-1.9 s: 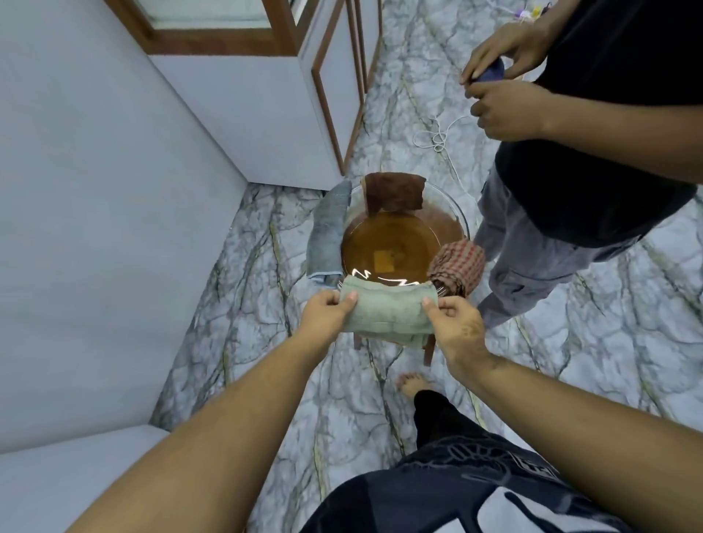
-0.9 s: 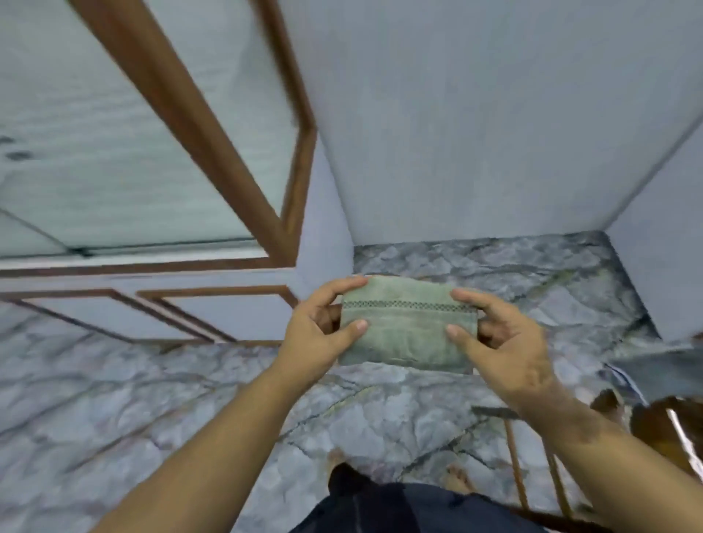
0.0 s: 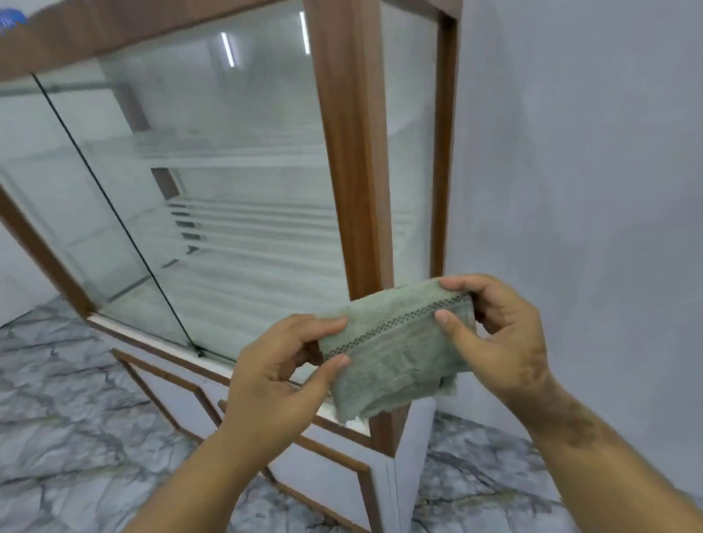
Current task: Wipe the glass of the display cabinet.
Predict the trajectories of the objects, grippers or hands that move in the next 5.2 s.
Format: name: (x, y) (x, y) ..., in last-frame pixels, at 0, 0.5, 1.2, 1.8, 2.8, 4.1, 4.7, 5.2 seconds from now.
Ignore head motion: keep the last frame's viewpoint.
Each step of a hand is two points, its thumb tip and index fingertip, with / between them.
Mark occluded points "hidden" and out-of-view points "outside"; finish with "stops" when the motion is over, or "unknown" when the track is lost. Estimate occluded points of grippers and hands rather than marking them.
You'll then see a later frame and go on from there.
pale green rag: (398, 348) (462, 167) (412, 96) (416, 88) (423, 79) (445, 109) (451, 98) (451, 107)
left hand: (343, 355)/(340, 319) (430, 153)/(433, 127) (381, 66)/(371, 17) (370, 105)/(354, 21) (379, 134)/(357, 51) (401, 117)/(388, 68) (410, 140)/(402, 99) (409, 141)/(404, 99)
right hand: (435, 316)/(442, 289) (468, 136)/(477, 120) (409, 81)/(400, 52) (381, 88)/(381, 11) (396, 66)/(394, 14) (427, 120)/(422, 83) (436, 96)/(431, 66) (436, 102)/(432, 72)

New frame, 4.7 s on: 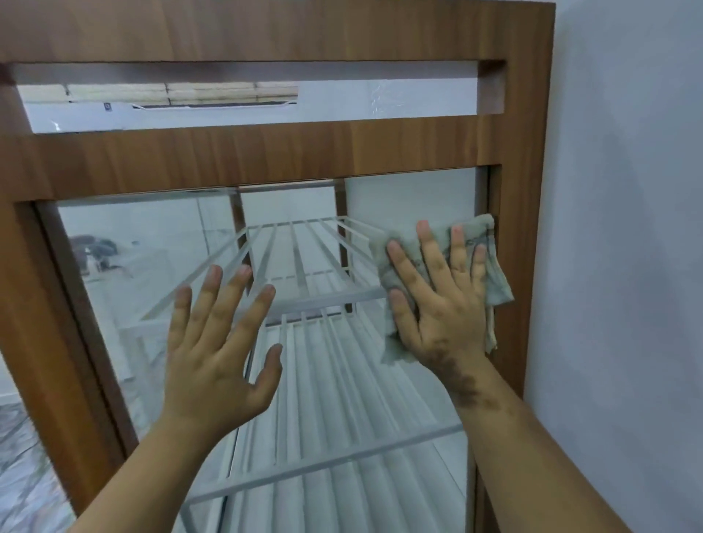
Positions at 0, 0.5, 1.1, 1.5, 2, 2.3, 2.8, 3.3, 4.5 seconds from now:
pale green rag: (442, 286) (441, 299) (338, 298) (324, 312) (267, 310) (236, 368) (228, 364) (273, 397) (431, 363)
left hand: (274, 334)/(263, 282) (272, 334)/(262, 282) (197, 354)/(176, 300) (184, 362)/(162, 306) (118, 371)/(75, 320) (102, 380)/(65, 325) (103, 398)/(59, 336) (127, 416)/(107, 367) (291, 411)/(290, 368)
right hand: (396, 278)/(402, 233) (399, 286)/(411, 240) (289, 299)/(290, 246) (277, 301)/(284, 248) (219, 304)/(229, 249) (194, 378)/(176, 330) (183, 376)/(173, 322) (230, 403)/(226, 356) (377, 358)/(391, 313)

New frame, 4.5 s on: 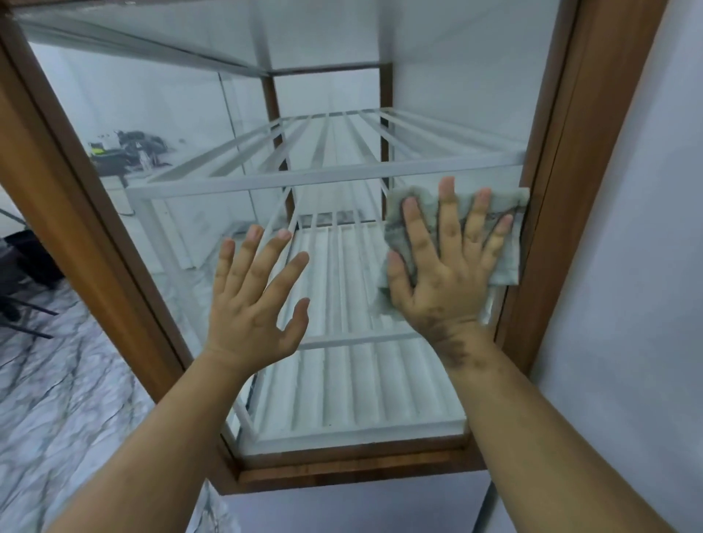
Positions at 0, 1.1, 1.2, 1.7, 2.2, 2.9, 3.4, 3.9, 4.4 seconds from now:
pale green rag: (453, 251) (319, 257) (301, 282) (217, 284) (207, 299) (299, 316) (316, 324) (396, 348) (449, 342)
left hand: (301, 286)/(299, 244) (232, 297)/(218, 253) (229, 298)/(213, 253) (165, 315)/(135, 281) (166, 339)/(125, 295) (179, 364)/(144, 321) (189, 367)/(136, 327) (239, 386)/(213, 345) (315, 384)/(302, 339)
right hand: (392, 242)/(413, 190) (273, 252)/(278, 199) (259, 284)/(254, 236) (178, 290)/(154, 241) (166, 305)/(147, 257) (258, 314)/(246, 273) (268, 325)/(262, 280) (355, 342)/(359, 301) (413, 334)/(426, 292)

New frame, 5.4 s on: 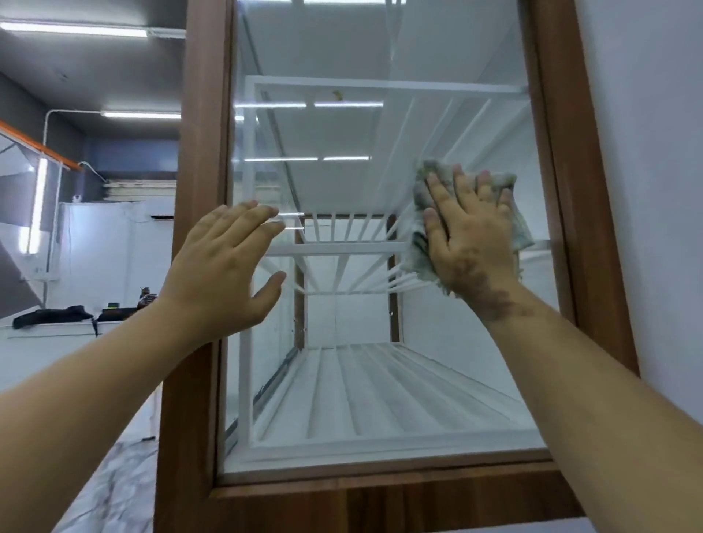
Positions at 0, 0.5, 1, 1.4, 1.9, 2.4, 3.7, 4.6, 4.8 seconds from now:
pale green rag: (467, 227) (412, 215) (339, 177) (288, 258) (332, 241) (493, 283) (402, 370) (292, 318) (347, 340)
left hand: (284, 270)/(279, 224) (272, 277)/(270, 225) (227, 294)/(219, 227) (219, 307)/(210, 241) (224, 316)/(215, 250) (342, 380)/(345, 320) (258, 376)/(249, 315) (213, 409)/(207, 341) (211, 422)/(206, 349)
right hand: (428, 209)/(433, 171) (366, 203)/(378, 158) (293, 168)/(301, 122) (241, 265)/(242, 214) (282, 236)/(291, 185) (447, 278)/(456, 230) (359, 376)/(358, 317) (240, 329)/(245, 273) (301, 346)/(302, 286)

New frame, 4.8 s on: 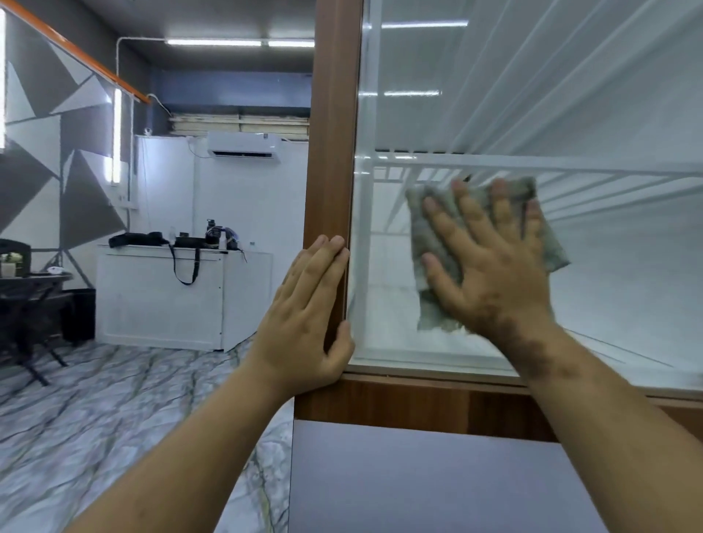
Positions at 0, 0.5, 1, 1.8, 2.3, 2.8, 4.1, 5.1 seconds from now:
pale green rag: (481, 253) (440, 304) outside (456, 232) (612, 189) outside outside (351, 1)
left hand: (341, 316)/(340, 249) (380, 330)/(368, 272) (445, 368)/(434, 311) (353, 294)/(344, 243) (356, 197)/(348, 156) outside outside (353, 55)/(361, 43)
right hand: (430, 256)/(434, 195) (392, 311)/(395, 253) (639, 309)/(654, 250) (402, 223)/(415, 171) (563, 188)/(580, 136) (492, 3)/outside outside outside

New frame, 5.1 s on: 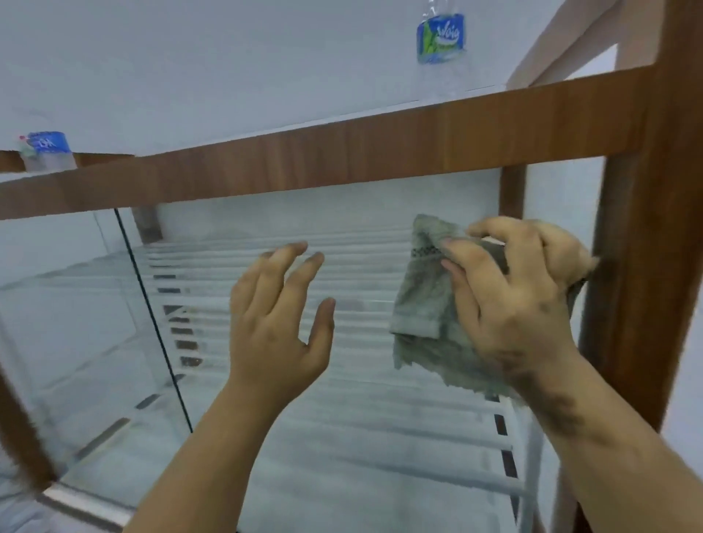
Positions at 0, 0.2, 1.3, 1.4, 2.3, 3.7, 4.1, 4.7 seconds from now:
pale green rag: (467, 308) (460, 305) (473, 312) (501, 274) (409, 332) (285, 312) (242, 270) (190, 292)
left hand: (325, 295)/(314, 260) (339, 297)/(331, 254) (342, 297)/(328, 252) (342, 297)/(328, 252) (298, 288)/(277, 243) (215, 289)/(201, 250) (163, 281)/(148, 249) (135, 285)/(118, 251)
right hand: (463, 252)/(461, 237) (470, 253)/(475, 223) (422, 311)/(432, 249) (449, 266)/(478, 204) (368, 337)/(365, 282) (256, 317)/(250, 269) (212, 261)/(219, 212) (171, 293)/(168, 250)

